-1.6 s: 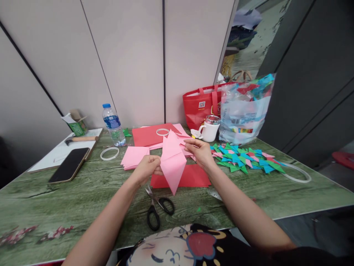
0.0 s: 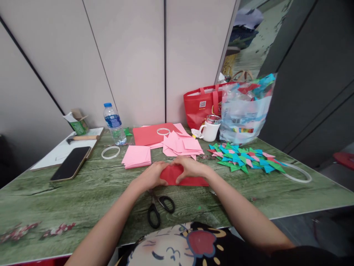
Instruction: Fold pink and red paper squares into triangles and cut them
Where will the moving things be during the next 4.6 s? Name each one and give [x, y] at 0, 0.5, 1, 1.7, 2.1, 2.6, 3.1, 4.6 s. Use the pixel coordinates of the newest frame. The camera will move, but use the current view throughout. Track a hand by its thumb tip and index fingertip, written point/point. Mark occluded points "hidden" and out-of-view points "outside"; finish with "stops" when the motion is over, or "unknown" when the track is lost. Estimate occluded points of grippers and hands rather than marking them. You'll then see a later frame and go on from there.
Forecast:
red paper sheet: [177, 175] [176, 175] [174, 175] [182, 160] [179, 168] [182, 173] [179, 171] [179, 170]
left hand: [167, 187]/[172, 168] [167, 188]/[170, 164] [161, 162]/[162, 162] [163, 154]/[164, 138] [166, 156]/[153, 136] [176, 169]/[166, 144] [167, 156]/[164, 149] [166, 156]/[159, 151]
right hand: [177, 183]/[170, 168] [175, 185]/[172, 168] [175, 184]/[173, 164] [180, 149]/[178, 148] [175, 156]/[173, 153] [171, 161]/[171, 160] [171, 161]/[171, 159] [173, 157]/[168, 157]

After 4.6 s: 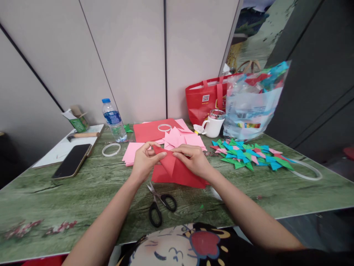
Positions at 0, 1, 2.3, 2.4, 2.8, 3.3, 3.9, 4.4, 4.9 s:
left hand: [167, 154]/[160, 148] [169, 155]/[161, 149] [170, 156]/[164, 148] [167, 154]/[164, 148] [164, 154]/[163, 150] [163, 152]/[163, 150] [163, 152]/[163, 151] [161, 150]/[161, 150] [165, 151]/[164, 156]

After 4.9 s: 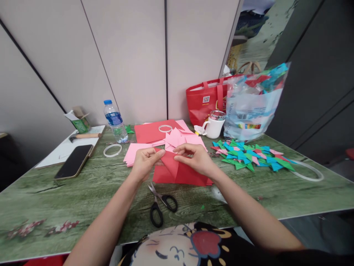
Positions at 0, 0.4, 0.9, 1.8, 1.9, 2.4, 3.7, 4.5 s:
red paper sheet: [182, 170] [183, 169] [184, 168] [183, 167] [179, 165] [174, 188] [174, 178] [156, 146]
left hand: [166, 152]/[165, 157] [166, 152]/[164, 158] [174, 158]/[175, 167] [175, 158]/[177, 165] [171, 154]/[174, 162] [177, 166]/[162, 175] [172, 158]/[171, 168] [144, 138]/[147, 144]
right hand: [175, 158]/[173, 153] [175, 158]/[174, 153] [176, 153]/[177, 151] [180, 148]/[182, 146] [179, 148]/[181, 146] [173, 162]/[175, 141] [178, 149]/[180, 154] [180, 151]/[173, 150]

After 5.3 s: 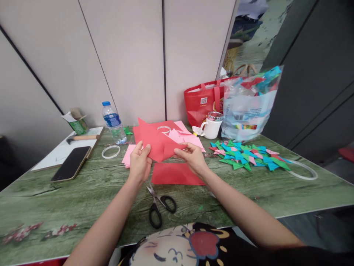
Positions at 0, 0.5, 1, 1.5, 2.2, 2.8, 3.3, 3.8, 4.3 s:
red paper sheet: [154, 143] [153, 139] [151, 138] [152, 139] [151, 139] [150, 140] stops
left hand: [153, 145]/[150, 140] [148, 141]/[148, 138] [161, 149]/[157, 142] [164, 152]/[160, 146] [164, 153]/[160, 149] [165, 152]/[160, 151] [161, 150]/[156, 146] stops
right hand: [175, 151]/[178, 147] [175, 150]/[176, 152] [169, 159]/[171, 159] [168, 160]/[170, 154] [168, 159]/[170, 156] [168, 158]/[170, 158] [167, 160]/[167, 155] [167, 160]/[167, 157] [167, 161]/[167, 159]

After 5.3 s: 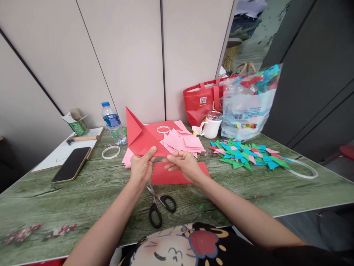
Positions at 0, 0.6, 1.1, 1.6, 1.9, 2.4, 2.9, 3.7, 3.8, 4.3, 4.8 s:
red paper sheet: [142, 138] [142, 139] [147, 139] [145, 140] [144, 140] [139, 138] [152, 140] [158, 141] [156, 141] [155, 142] [166, 137]
left hand: [158, 148]/[152, 149] [157, 147]/[151, 151] [161, 151]/[155, 146] [160, 150]/[153, 148] [159, 150]/[152, 147] [154, 147]/[147, 144] [166, 155]/[161, 153] [171, 164]/[168, 161] [170, 164]/[168, 160] [164, 161]/[163, 158] [137, 143]/[133, 142]
right hand: [168, 157]/[168, 159] [168, 157]/[169, 159] [166, 162]/[169, 156] [167, 161]/[169, 156] [168, 162]/[169, 155] [172, 160]/[172, 152] [169, 160]/[166, 156] [171, 160]/[170, 151] [170, 162]/[169, 151] [171, 165]/[167, 150] [181, 157]/[176, 144]

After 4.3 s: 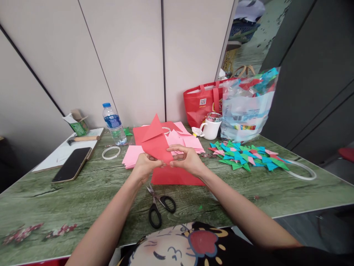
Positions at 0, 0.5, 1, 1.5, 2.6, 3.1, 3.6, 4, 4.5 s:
red paper sheet: [155, 143] [166, 138] [187, 143] stops
red paper sheet: [178, 176] [178, 176] [178, 176] [178, 176] [178, 172] [172, 154] [179, 179] [183, 180] [185, 180]
left hand: [164, 162]/[163, 158] [138, 144]/[134, 143] [165, 191]/[172, 166] [166, 186]/[170, 166] [168, 169]/[165, 175] [158, 150]/[147, 143] [166, 155]/[163, 142] [170, 159]/[167, 145] [168, 162]/[166, 146]
right hand: [171, 165]/[168, 151] [181, 157]/[176, 145] [198, 145]/[198, 134] [176, 181]/[172, 165] [174, 181]/[175, 175] [175, 156]/[169, 154] [165, 168]/[167, 162] [166, 166]/[172, 162] [169, 163]/[171, 157]

